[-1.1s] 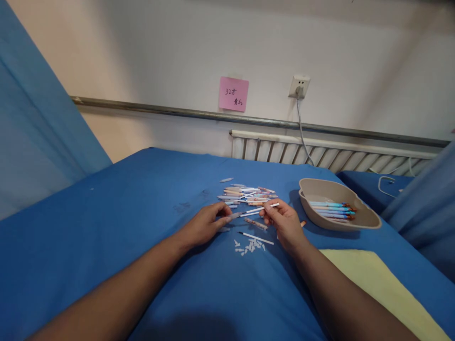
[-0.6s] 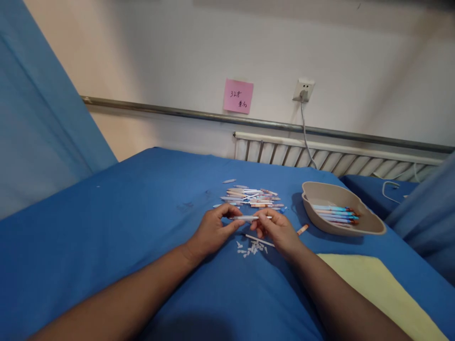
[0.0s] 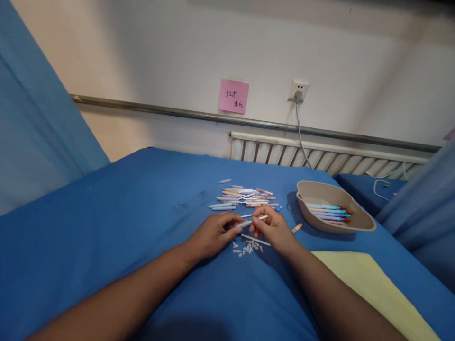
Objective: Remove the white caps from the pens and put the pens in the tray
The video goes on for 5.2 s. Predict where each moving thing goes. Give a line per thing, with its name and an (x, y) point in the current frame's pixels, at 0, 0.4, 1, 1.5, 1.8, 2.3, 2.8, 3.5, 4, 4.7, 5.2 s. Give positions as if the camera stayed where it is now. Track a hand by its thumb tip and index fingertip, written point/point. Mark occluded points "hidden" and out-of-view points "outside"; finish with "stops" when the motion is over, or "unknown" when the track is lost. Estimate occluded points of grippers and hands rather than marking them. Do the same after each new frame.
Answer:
white pen refill: (256, 220) (255, 214) (247, 211) (241, 202) (241, 200) (242, 206) (241, 217) hidden hidden hidden hidden
translucent grey pen front barrel: (243, 224) (241, 219) (239, 219) (235, 213) (229, 208) (229, 210) (229, 216) (232, 217) (235, 220) stops
pink patterned pen rear barrel: (254, 225) (254, 225) (254, 225) (250, 224) (264, 207) (263, 205) (255, 217) (250, 223) (252, 224) stops
left hand: (242, 229)/(245, 226) (244, 224)/(243, 226) (242, 220)/(243, 226) (238, 214)/(237, 217) (232, 210)/(231, 209) (231, 211)/(230, 211) (234, 218)/(233, 219) (238, 223)/(238, 215) (237, 215)/(236, 215) (237, 215)/(236, 218) (238, 218)/(235, 221)
right hand: (252, 218)/(254, 218) (265, 208)/(255, 204) (272, 202)/(259, 202) (257, 227)/(254, 225) (265, 206)/(261, 208) (267, 205)/(264, 213) (260, 215)/(257, 220) (251, 226)/(249, 227) stops

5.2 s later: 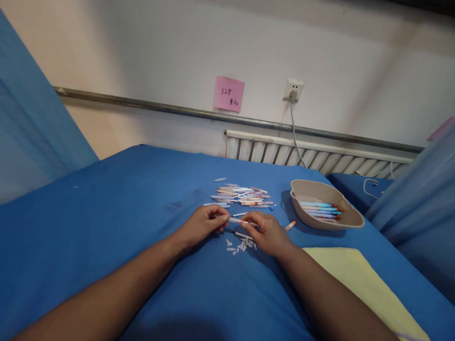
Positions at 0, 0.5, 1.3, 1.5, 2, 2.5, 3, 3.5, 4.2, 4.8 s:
translucent grey pen front barrel: (232, 220) (226, 212) (240, 205) (297, 178) (299, 194) hidden hidden hidden hidden hidden
pink patterned pen rear barrel: (247, 224) (246, 212) (254, 211) (310, 184) hidden hidden hidden hidden hidden hidden
white pen refill with dark tip: (243, 235) (243, 235) (243, 235) (243, 235) (243, 235) (243, 235) (243, 235) (243, 234) (240, 221) (245, 216)
left hand: (232, 217)/(229, 220) (229, 215)/(225, 212) (230, 218)/(234, 209) (230, 218)/(233, 216) (228, 217)/(231, 218) (214, 202)/(215, 201) (211, 210)/(213, 212) (211, 209)/(214, 210) (223, 212)/(225, 212) (209, 193)/(207, 198)
right hand: (244, 225)/(241, 223) (248, 214)/(250, 214) (253, 214)/(248, 210) (305, 187)/(301, 186) (309, 199)/(305, 197) (308, 184)/(302, 180) (245, 227)/(243, 226) (257, 239)/(248, 234) (244, 227)/(243, 227) (248, 221)/(248, 222)

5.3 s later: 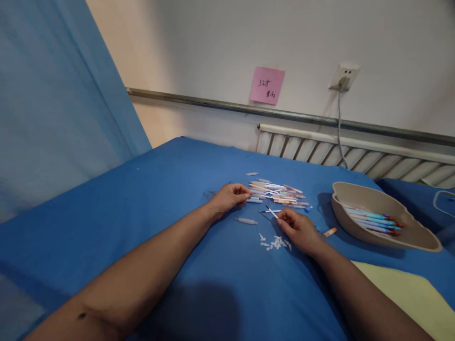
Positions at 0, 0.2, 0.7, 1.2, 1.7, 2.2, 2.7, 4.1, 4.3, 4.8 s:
translucent grey pen front barrel: (247, 221) (247, 221) (250, 224) (258, 210) (257, 213) (251, 222) stops
left hand: (251, 196)/(251, 197) (252, 209)/(253, 210) (247, 226)/(247, 220) (257, 214)/(259, 213) (259, 216)/(256, 217) (246, 215)/(246, 213) (252, 205)/(250, 208) (265, 209)/(259, 207) (269, 213)/(263, 208) (253, 228)/(252, 220)
right hand: (278, 221)/(278, 223) (277, 222)/(277, 225) (277, 222)/(277, 224) (277, 219)/(277, 221) (277, 220)/(277, 222) (277, 220)/(277, 221) (277, 220)/(275, 222) (275, 221)/(267, 211) (274, 224)/(263, 211) (277, 220)/(268, 212)

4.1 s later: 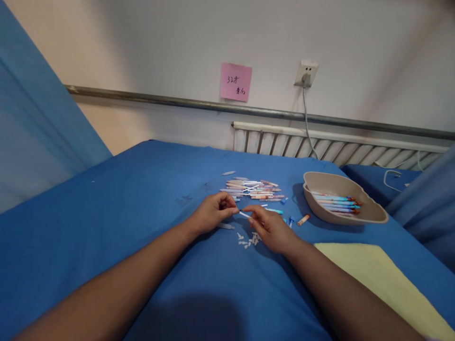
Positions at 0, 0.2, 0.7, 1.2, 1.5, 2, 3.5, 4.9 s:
translucent grey pen front barrel: (226, 226) (226, 226) (228, 227) (233, 216) (233, 217) (234, 219) (236, 220) (233, 217)
left hand: (240, 211)/(235, 210) (244, 215)/(238, 210) (229, 232)/(229, 224) (231, 218)/(229, 218) (232, 220)/(230, 219) (235, 221)/(231, 220) (235, 219)/(232, 225) (232, 219)/(233, 218)

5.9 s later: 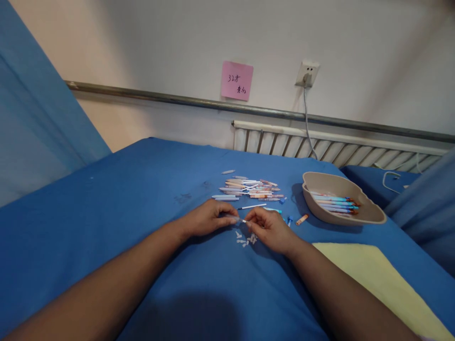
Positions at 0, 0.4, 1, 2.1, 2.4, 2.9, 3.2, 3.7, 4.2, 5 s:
white pen refill with dark tip: (244, 222) (254, 231) (265, 224) (251, 214) (256, 212) (258, 210) (253, 213) (249, 216) (251, 214) (246, 200)
translucent grey pen front barrel: (237, 220) (240, 228) (248, 234) (238, 228) (240, 228) (239, 227) (239, 226) (238, 229) (239, 228) (236, 215)
left hand: (237, 222)/(240, 223) (249, 235)/(250, 236) (258, 232)/(258, 240) (249, 219)/(251, 227) (248, 220)/(251, 229) (247, 219)/(250, 227) (247, 217)/(250, 226) (248, 218)/(251, 225) (250, 220)/(253, 220) (243, 208)/(246, 206)
right hand: (247, 224)/(245, 224) (256, 205)/(246, 212) (284, 188)/(256, 198) (261, 200)/(258, 208) (267, 197)/(264, 204) (270, 196)/(268, 203) (262, 199)/(261, 207) (255, 204)/(255, 215) (258, 201)/(253, 208) (286, 210)/(290, 211)

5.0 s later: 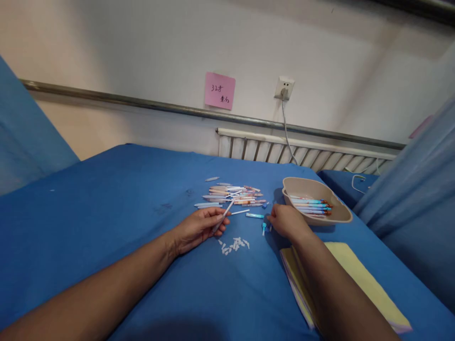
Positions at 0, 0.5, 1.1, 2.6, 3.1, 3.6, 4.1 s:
translucent grey pen front barrel: (218, 224) (215, 220) (215, 220) (215, 213) (220, 215) (221, 219) (219, 224)
pink patterned pen rear barrel: hidden hidden hidden (254, 202) (252, 204) (248, 206) (237, 221)
left hand: (226, 217)/(229, 215) (222, 213)/(226, 210) (221, 213)/(226, 211) (222, 211)/(221, 210) (225, 217)/(225, 215) (227, 221)/(228, 220) (228, 226)/(230, 222)
right hand: (269, 216)/(273, 217) (263, 211)/(263, 208) (253, 216)/(252, 213) (257, 207)/(256, 203) (259, 198)/(258, 199) (254, 202)/(254, 201) (240, 222)/(238, 219)

